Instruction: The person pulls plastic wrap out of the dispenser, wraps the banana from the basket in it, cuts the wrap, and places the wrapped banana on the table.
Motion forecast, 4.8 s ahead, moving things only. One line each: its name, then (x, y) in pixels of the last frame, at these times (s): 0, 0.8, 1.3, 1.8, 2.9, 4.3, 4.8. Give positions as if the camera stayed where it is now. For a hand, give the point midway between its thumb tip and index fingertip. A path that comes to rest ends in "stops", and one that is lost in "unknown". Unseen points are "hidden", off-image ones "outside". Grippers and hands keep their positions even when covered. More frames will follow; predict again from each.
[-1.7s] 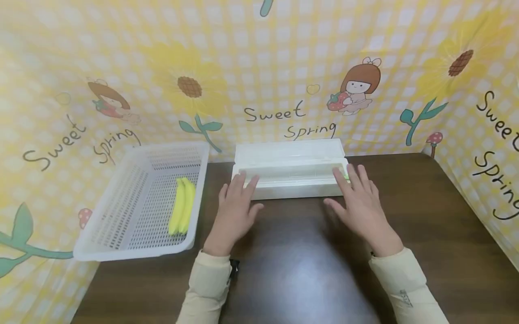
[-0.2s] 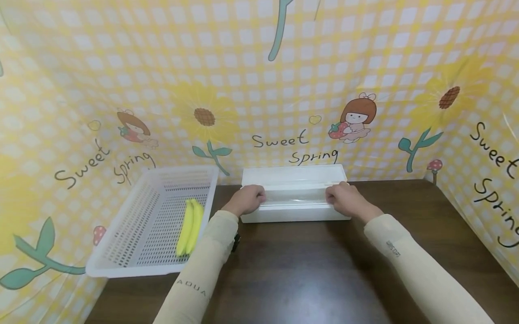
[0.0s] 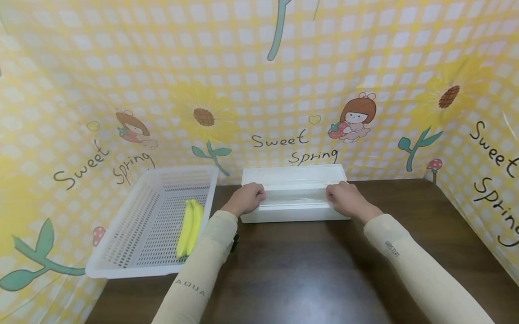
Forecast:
clear plastic wrap sheet: (295, 195) (290, 195) (288, 194) (292, 193) (293, 186) (293, 180) (295, 180)
left hand: (254, 197) (255, 191) (254, 189) (254, 189) (250, 182) (250, 167) (254, 169)
right hand: (323, 199) (304, 199) (307, 198) (317, 193) (318, 183) (320, 171) (320, 168)

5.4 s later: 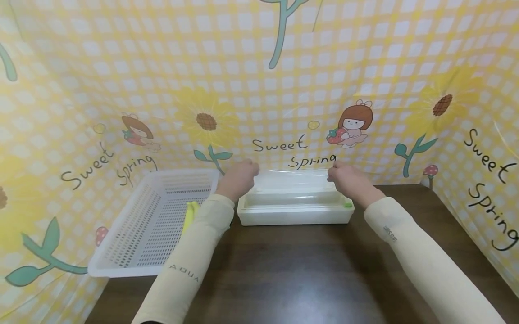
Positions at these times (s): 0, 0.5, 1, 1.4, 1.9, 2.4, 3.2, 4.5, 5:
clear plastic wrap sheet: (294, 183) (294, 181) (294, 179) (294, 176) (294, 174) (294, 172) (295, 170) (294, 166) (294, 165)
left hand: (245, 174) (242, 171) (244, 165) (244, 161) (244, 156) (243, 153) (242, 149) (241, 143) (240, 139)
right hand: (320, 180) (322, 173) (324, 165) (327, 161) (329, 156) (328, 152) (331, 148) (332, 138) (339, 134)

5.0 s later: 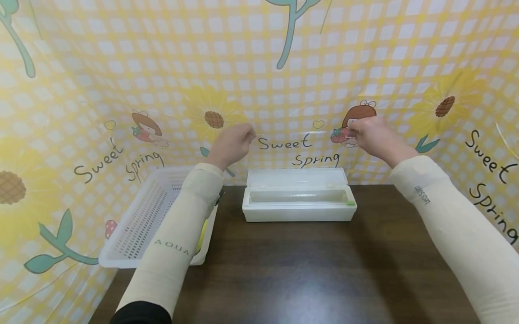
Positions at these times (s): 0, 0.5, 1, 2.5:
clear plastic wrap sheet: (299, 163) (299, 161) (299, 160) (301, 150)
left hand: (247, 137) (246, 135) (245, 135) (240, 115)
right hand: (344, 134) (344, 127) (344, 126) (348, 108)

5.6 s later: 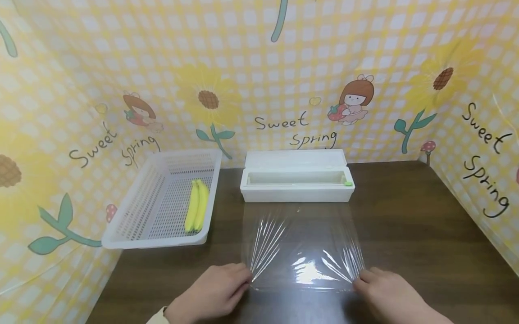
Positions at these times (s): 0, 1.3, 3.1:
left hand: (240, 283) (254, 306) (249, 276)
right hand: (353, 289) (340, 309) (345, 278)

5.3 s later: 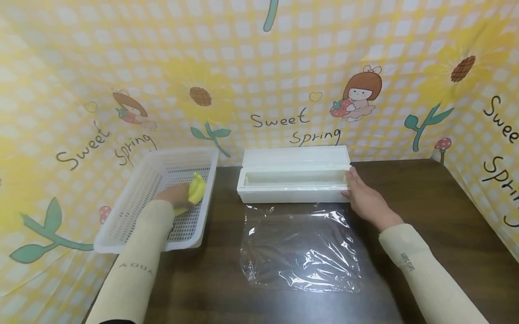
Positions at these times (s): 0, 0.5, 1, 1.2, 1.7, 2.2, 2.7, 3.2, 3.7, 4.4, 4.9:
yellow banana bunch: hidden (193, 189) (189, 173) (191, 172) (196, 171) (203, 176) (216, 180) (236, 184) (268, 194) (305, 222) (312, 229)

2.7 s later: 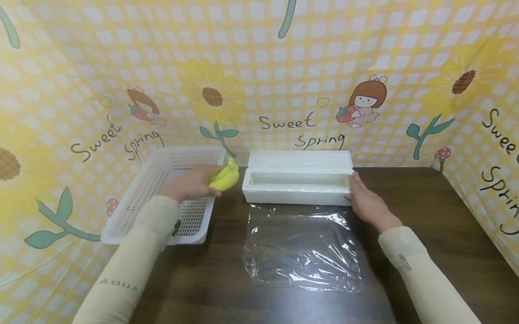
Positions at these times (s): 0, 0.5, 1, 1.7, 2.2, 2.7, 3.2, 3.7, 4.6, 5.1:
yellow banana bunch: (223, 178) (243, 182) (273, 194) (309, 222) (314, 229) (310, 229) (303, 231) stops
clear plastic wrap sheet: (302, 247) (302, 247) (302, 247) (302, 247) (302, 247) (302, 247) (302, 247) (301, 247) (301, 238) (303, 227)
left hand: (217, 182) (238, 186) (265, 200) (297, 222) (302, 230) (296, 224) (251, 252) (244, 274) (241, 261) (247, 226)
right hand: (338, 184) (337, 184) (338, 184) (338, 183) (338, 183) (337, 184) (342, 218) (345, 291) (353, 267) (346, 226)

